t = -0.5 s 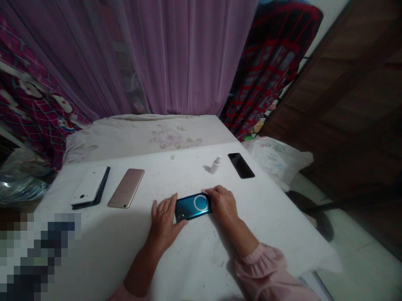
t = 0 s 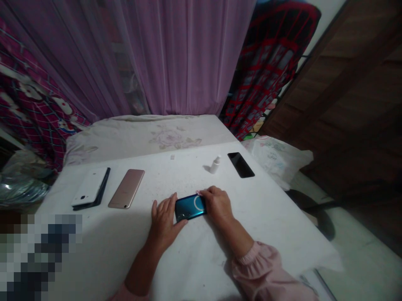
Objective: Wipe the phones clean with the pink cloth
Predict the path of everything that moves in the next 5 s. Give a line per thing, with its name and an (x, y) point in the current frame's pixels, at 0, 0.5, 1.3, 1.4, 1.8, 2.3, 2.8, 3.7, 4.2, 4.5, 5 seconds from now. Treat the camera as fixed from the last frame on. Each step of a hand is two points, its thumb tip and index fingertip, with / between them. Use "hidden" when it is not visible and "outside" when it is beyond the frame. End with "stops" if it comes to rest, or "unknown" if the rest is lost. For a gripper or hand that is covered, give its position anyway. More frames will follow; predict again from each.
small pink cloth: (199, 192) (197, 202) (205, 200) (200, 197) (206, 200) (205, 200) (205, 200) (207, 210) (203, 191) (209, 202) (210, 205)
left hand: (180, 216)/(176, 194) (181, 216)/(179, 196) (181, 217)/(182, 200) stops
right hand: (200, 196)/(197, 193) (200, 206)/(195, 202) (209, 203)/(203, 200) (204, 201)/(199, 198) (210, 205)/(203, 200) (210, 205)/(203, 201) (211, 205)/(204, 201) (210, 215)/(203, 209) (207, 193)/(202, 192) (213, 205)/(206, 200) (215, 207)/(207, 201)

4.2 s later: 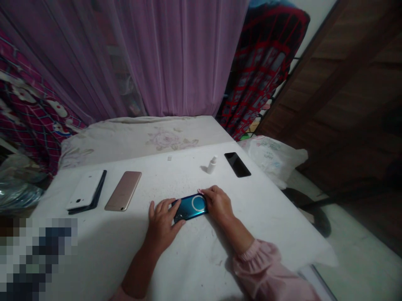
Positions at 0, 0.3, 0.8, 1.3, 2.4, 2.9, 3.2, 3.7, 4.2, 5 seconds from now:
small pink cloth: (200, 191) (206, 203) (208, 205) (199, 191) (184, 215) (195, 219) (182, 222) (211, 213) (203, 199) (204, 199)
left hand: (179, 217)/(182, 201) (179, 218)/(182, 201) (179, 217)/(181, 201) (174, 219)/(174, 198) (176, 219)/(170, 193) (174, 221)/(171, 193) (172, 221)/(170, 193) (172, 220)/(173, 194) (183, 217)/(181, 199) (174, 210)/(177, 193)
right hand: (204, 194)/(200, 193) (211, 206)/(203, 200) (212, 207)/(205, 202) (201, 192)/(197, 192) (187, 220)/(182, 216) (196, 224)/(192, 222) (182, 227)/(178, 225) (216, 215)/(208, 215) (210, 200)/(202, 199) (209, 200)/(203, 200)

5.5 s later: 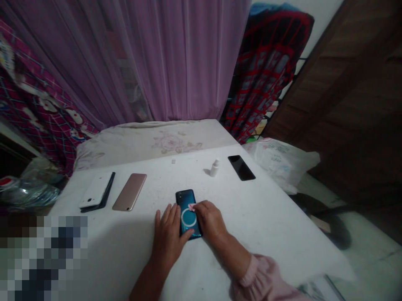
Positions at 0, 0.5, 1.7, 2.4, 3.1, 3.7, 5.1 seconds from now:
small pink cloth: (192, 207) (191, 203) (194, 189) (187, 194) (194, 189) (200, 198) (197, 194)
right hand: (195, 208)/(190, 208) (194, 205)/(189, 205) (194, 190)/(193, 193) (187, 196)/(186, 198) (192, 192)/(192, 194) (205, 204)/(201, 200) (203, 198)/(199, 196)

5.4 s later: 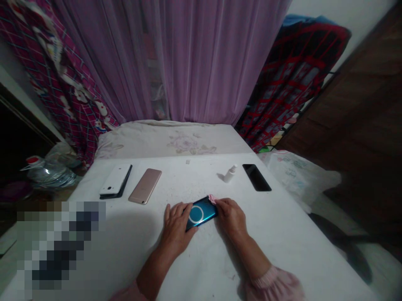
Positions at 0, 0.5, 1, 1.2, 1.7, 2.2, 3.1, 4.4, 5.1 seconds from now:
small pink cloth: (212, 199) (212, 204) (212, 206) (210, 203) (207, 209) (202, 209) (208, 196) (194, 196) (202, 195)
left hand: (191, 224)/(193, 204) (187, 216)/(192, 198) (187, 216)/(193, 199) (188, 216)/(193, 199) (188, 217)/(193, 199) (189, 218)/(193, 199) (188, 217)/(192, 199) (188, 215)/(191, 199) (188, 214)/(188, 196)
right hand: (218, 204)/(213, 200) (219, 208)/(213, 204) (219, 211)/(212, 206) (217, 207)/(210, 204) (213, 213)/(205, 210) (208, 213)/(202, 209) (212, 204)/(207, 203) (199, 196)/(196, 196) (207, 196)/(203, 195)

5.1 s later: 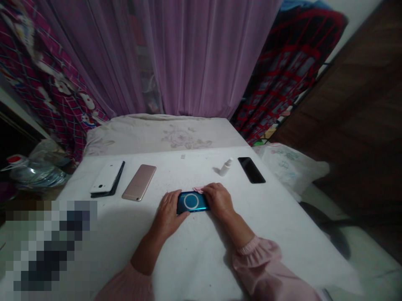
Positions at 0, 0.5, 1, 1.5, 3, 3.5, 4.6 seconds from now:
small pink cloth: (199, 190) (201, 196) (200, 198) (207, 199) (208, 198) (205, 195) (200, 199)
left hand: (185, 209)/(184, 191) (188, 214)/(192, 201) (188, 213)/(193, 202) (188, 213)/(192, 202) (190, 215)/(194, 208) (193, 214)/(196, 207) (190, 215)/(199, 206)
right hand: (203, 191)/(199, 190) (207, 199)/(202, 195) (202, 202)/(196, 199) (207, 201)/(201, 199) (205, 208)/(206, 202) (209, 201)/(201, 196) (203, 204)/(194, 200)

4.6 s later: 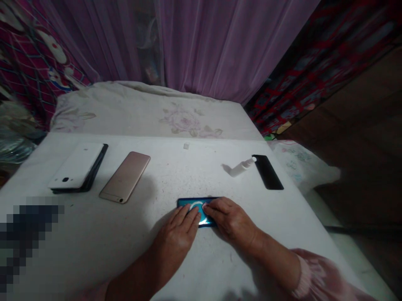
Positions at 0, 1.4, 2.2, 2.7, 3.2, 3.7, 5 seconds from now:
small pink cloth: (205, 207) (206, 208) (195, 199) (192, 199) (193, 198) (197, 198) (212, 200)
right hand: (208, 214)/(197, 207) (209, 213)/(200, 206) (200, 207)/(191, 202) (197, 206)/(190, 203) (199, 206)/(191, 201) (201, 206)/(194, 200) (212, 209)/(205, 204)

